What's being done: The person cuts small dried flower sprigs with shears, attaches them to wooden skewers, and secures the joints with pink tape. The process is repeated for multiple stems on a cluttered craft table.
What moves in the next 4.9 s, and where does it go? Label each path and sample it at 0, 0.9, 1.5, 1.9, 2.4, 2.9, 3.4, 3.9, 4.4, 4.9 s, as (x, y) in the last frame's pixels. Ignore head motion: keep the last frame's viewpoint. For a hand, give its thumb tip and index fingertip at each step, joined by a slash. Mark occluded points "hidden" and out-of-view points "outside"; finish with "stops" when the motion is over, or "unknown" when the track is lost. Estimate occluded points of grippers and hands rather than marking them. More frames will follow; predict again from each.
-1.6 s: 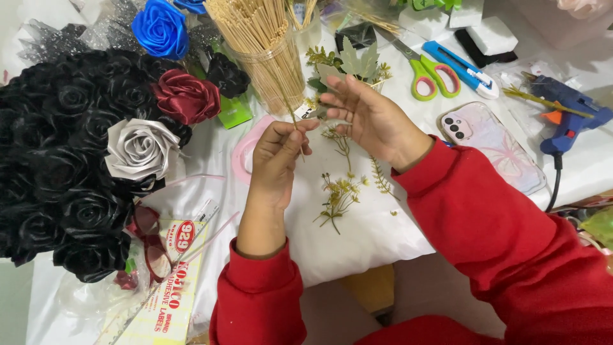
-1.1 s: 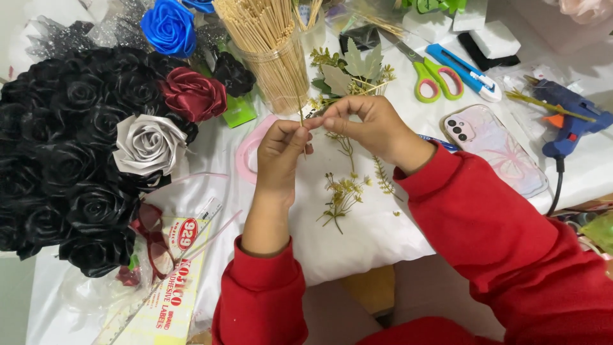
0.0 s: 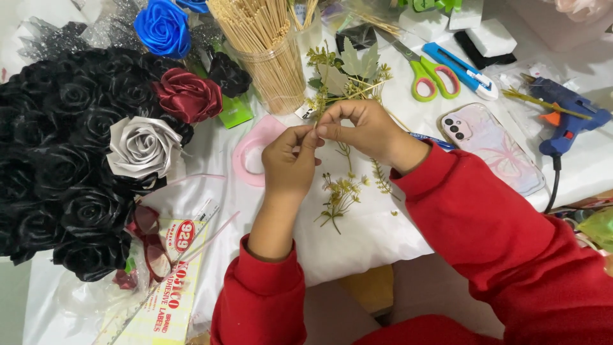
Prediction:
green sprig taped to a wooden stick: (319, 109) (320, 108) (320, 105) (320, 107) (331, 120) (336, 121) (334, 109) (335, 109) (343, 111) (344, 105)
left hand: (314, 130)/(319, 132) (311, 133)/(316, 134) (312, 130)/(317, 133) (309, 131)/(313, 140) (321, 140)/(323, 150) (324, 143)/(326, 153) (321, 134)/(318, 134) (312, 133)/(319, 140) (319, 139)/(325, 146) (322, 137)/(319, 132)
right hand: (309, 132)/(312, 130) (310, 127)/(313, 126) (313, 125)/(320, 132) (312, 131)/(313, 133) (321, 142)/(309, 129) (327, 144)/(322, 141) (324, 128)/(327, 130) (319, 134)/(321, 133) (327, 139)/(318, 122) (322, 133)/(320, 128)

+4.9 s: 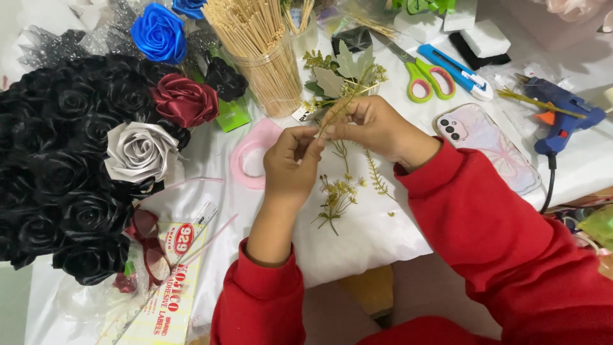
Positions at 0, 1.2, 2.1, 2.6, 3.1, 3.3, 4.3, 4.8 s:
green sprig taped to a wooden stick: (340, 108) (343, 109) (329, 107) (327, 105) (331, 110) (333, 108) (324, 106) (318, 102)
left hand: (319, 140)/(316, 136) (313, 140)/(323, 151) (313, 139)/(317, 142) (320, 139)/(316, 137) (312, 139)/(319, 141) (312, 139)/(322, 143) (320, 140)/(322, 138) (315, 136)/(315, 136)
right hand: (318, 136)/(316, 131) (322, 139)/(320, 129) (317, 135)/(316, 128) (316, 132)/(318, 130) (318, 135)/(319, 132) (318, 137)/(320, 133) (322, 128)/(320, 119) (319, 130)/(317, 124)

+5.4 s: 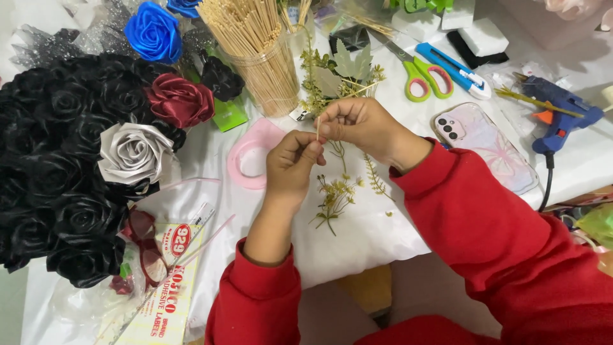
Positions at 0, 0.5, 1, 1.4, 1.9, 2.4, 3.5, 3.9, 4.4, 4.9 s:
green sprig taped to a wooden stick: (316, 103) (323, 103) (317, 101) (315, 104) (316, 107) (300, 104) (329, 95) (321, 94) (354, 77) hidden
left hand: (318, 140)/(322, 142) (317, 141)/(325, 149) (312, 134)/(316, 133) (317, 136)/(315, 130) (315, 136)/(318, 140) (301, 131)/(308, 128) (325, 141)/(325, 140) (323, 137)/(325, 138) (309, 137)/(307, 124) unknown
right hand: (315, 130)/(314, 126) (318, 133)/(317, 137) (317, 120)/(316, 118) (316, 125)/(317, 128) (320, 120)/(321, 125) (337, 111)/(347, 103) (319, 124)/(321, 127) (316, 130)/(316, 121) (361, 74)/(367, 57) (343, 94)/(342, 91)

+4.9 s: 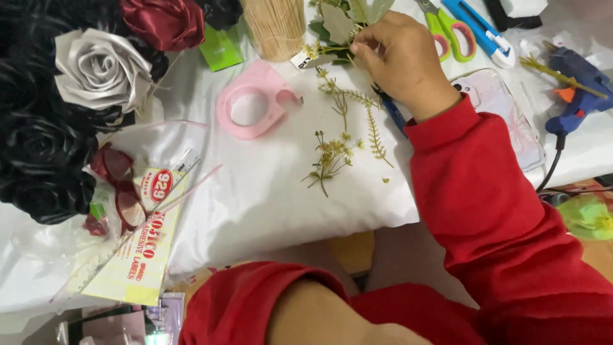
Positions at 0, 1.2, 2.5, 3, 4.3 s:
thin fern-like green sprig: (360, 98) (355, 47) (301, 49) (290, 52) (307, 55)
short wooden stick: hidden hidden (347, 76) (332, 98) (321, 89)
right hand: (356, 48)/(356, 44) (337, 72)/(347, 71) (350, 64)/(351, 64) (330, 96)/(328, 92) (323, 95)/(323, 96)

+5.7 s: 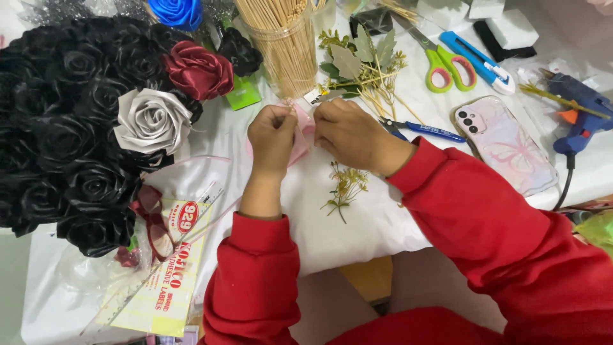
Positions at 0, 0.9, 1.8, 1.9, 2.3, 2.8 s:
right hand: (318, 138)/(322, 136) (337, 126)/(346, 126) (339, 123)/(347, 124) (337, 124)/(346, 123) (332, 122)/(342, 121) (325, 125)/(338, 124)

